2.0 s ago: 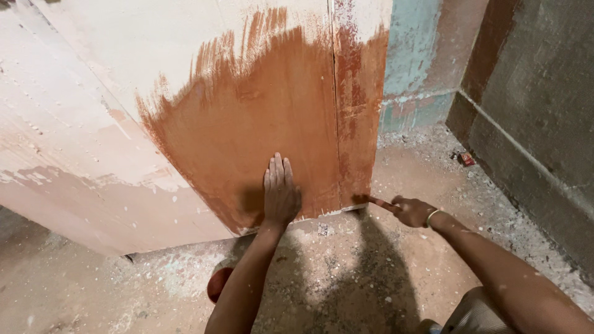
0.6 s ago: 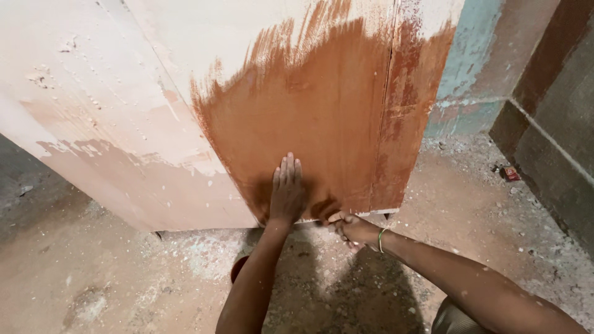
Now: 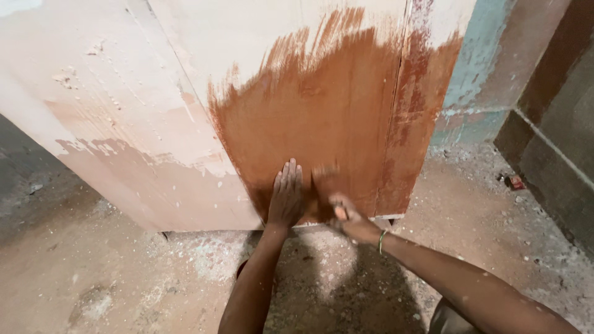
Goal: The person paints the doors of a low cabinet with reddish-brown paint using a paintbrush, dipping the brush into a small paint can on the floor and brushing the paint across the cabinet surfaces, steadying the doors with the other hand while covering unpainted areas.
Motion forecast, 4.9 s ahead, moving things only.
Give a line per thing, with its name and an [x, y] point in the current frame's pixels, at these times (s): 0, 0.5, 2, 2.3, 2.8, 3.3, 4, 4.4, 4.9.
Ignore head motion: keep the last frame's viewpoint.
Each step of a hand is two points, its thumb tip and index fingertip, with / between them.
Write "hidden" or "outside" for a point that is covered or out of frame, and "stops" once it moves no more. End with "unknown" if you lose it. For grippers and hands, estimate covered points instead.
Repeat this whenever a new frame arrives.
paintbrush with orange handle: [333, 197] [353, 148] [340, 232] [443, 203] [376, 223] [334, 239] [341, 238] [394, 182] [363, 213]
left hand: [299, 189]/[297, 162] [298, 187]/[296, 161] [326, 170]/[311, 144] [325, 190]/[305, 167] [335, 185]/[318, 162] [335, 188]/[318, 164] [332, 188]/[315, 164] [330, 188]/[313, 165] [329, 191]/[310, 169]
right hand: [324, 219]/[322, 195] [345, 184]/[352, 155] [334, 226]/[332, 212] [424, 213]/[441, 203] [376, 232]/[375, 225] [335, 247]/[332, 228] [340, 243]/[338, 230] [385, 218]/[397, 195] [362, 229]/[367, 215]

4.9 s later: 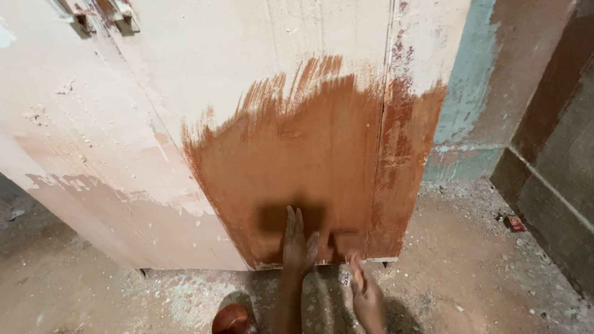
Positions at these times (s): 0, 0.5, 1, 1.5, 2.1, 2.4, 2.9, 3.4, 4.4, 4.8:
paintbrush with orange handle: [353, 257] [345, 285] [343, 270] [347, 228] [352, 232] [343, 284] [343, 233] [350, 255] [342, 243] [310, 273]
left hand: [316, 233]/[297, 208] [319, 228]/[297, 207] [319, 226]/[296, 204] [318, 228]/[297, 206] [318, 229]/[298, 211] [316, 226]/[296, 206] [318, 225]/[297, 204] [318, 222]/[298, 201] [317, 224]/[297, 202] [290, 233]/[288, 215]
right hand: [351, 275]/[358, 260] [347, 283]/[350, 266] [344, 268]/[350, 256] [350, 270]/[354, 247] [355, 269]/[358, 250] [348, 288]/[350, 277] [352, 276]/[352, 259] [350, 273]/[361, 257] [345, 274]/[352, 253] [315, 297]/[315, 281]

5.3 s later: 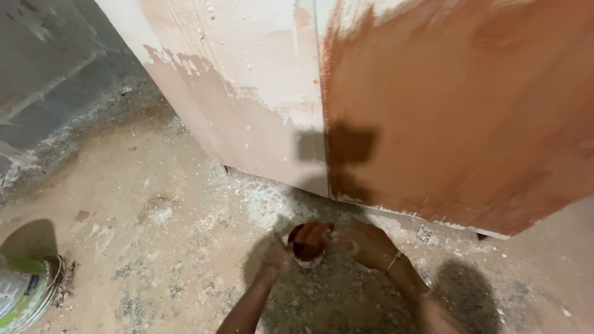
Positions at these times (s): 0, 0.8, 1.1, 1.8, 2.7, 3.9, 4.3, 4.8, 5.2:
paintbrush with orange handle: [327, 235] [324, 236] [347, 224] [485, 80] hidden hidden hidden hidden hidden
left hand: [299, 242]/[281, 229] [304, 226]/[304, 220] [299, 218]/[288, 207] outside unknown
right hand: [346, 247]/[337, 236] [331, 244]/[322, 240] [361, 245]/[358, 226] [462, 54]/[442, 45] unknown

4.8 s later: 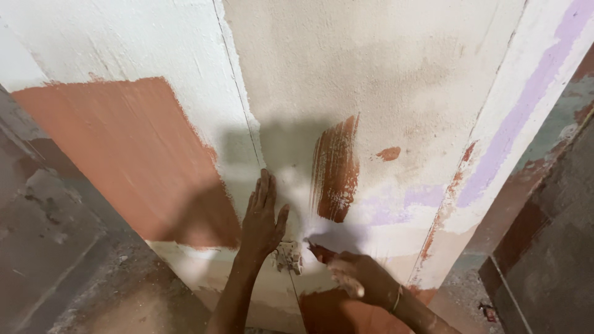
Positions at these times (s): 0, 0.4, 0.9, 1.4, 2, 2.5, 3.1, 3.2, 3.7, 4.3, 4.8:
paintbrush with orange handle: [332, 263] [342, 180] [320, 245] [312, 223] [313, 189] [358, 202] [393, 225] [419, 191] [392, 249] [385, 264] [434, 204]
left hand: [287, 206]/[271, 175] [288, 204]/[264, 176] [273, 203]/[259, 179] [269, 204]/[263, 182] [266, 202]/[260, 181] [282, 203]/[261, 179] [338, 210]/[320, 173] [345, 210]/[326, 172] [355, 209]/[336, 173] [354, 208]/[334, 175] [365, 210]/[344, 176]
right hand: [336, 275]/[332, 267] [335, 201]/[339, 188] [317, 253]/[315, 248] [315, 234]/[311, 219] [315, 203]/[317, 195] [353, 206]/[353, 195] [391, 231]/[388, 232] [423, 210]/[417, 198] [395, 260]/[388, 254] [393, 268]/[385, 265] [433, 226]/[429, 219]

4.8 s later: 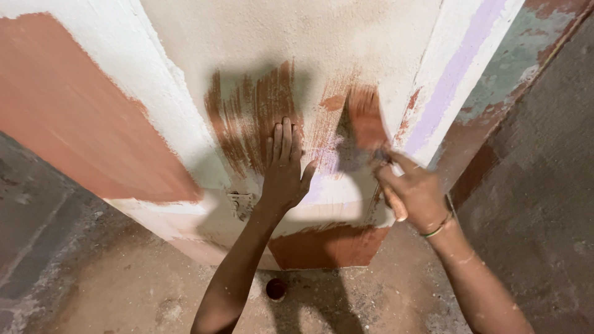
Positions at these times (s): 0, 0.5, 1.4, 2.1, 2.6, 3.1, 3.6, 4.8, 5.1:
paintbrush with orange handle: [380, 153] [406, 159] [407, 156] [424, 147] [400, 174] [365, 215] [371, 150] [328, 177] [325, 168]
left hand: [314, 161]/[294, 127] [328, 161]/[311, 124] [337, 164]/[320, 129] [334, 166]/[316, 132] [320, 169]/[299, 136] [311, 172]/[292, 142] [303, 173]/[284, 142] [280, 178]/[261, 146] [264, 174]/[240, 142]
right hand: [377, 174]/[374, 168] [404, 169]/[400, 161] [405, 166]/[403, 161] [411, 163]/[418, 160] [397, 177]/[399, 172] [362, 217]/[360, 209] [366, 162]/[370, 162] [324, 180]/[325, 179] [323, 175]/[329, 183]

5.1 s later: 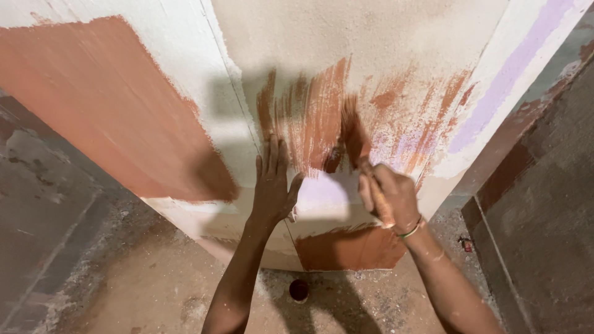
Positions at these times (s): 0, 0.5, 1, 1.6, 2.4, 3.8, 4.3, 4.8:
paintbrush with orange handle: [366, 165] [353, 181] [320, 226] [307, 193] [290, 199] [325, 207] [394, 150] [396, 206]
left hand: [303, 172]/[280, 140] [286, 173]/[268, 143] [286, 173]/[271, 142] [271, 171]/[257, 141] [263, 170]/[244, 138] [267, 170]/[244, 141] [293, 177]/[275, 145] [331, 172]/[319, 140]
right hand: [364, 172]/[370, 181] [348, 187]/[348, 179] [313, 227]/[315, 227] [302, 196]/[308, 193] [291, 209]/[289, 191] [323, 210]/[324, 207] [385, 170]/[393, 166] [393, 213]/[392, 206]

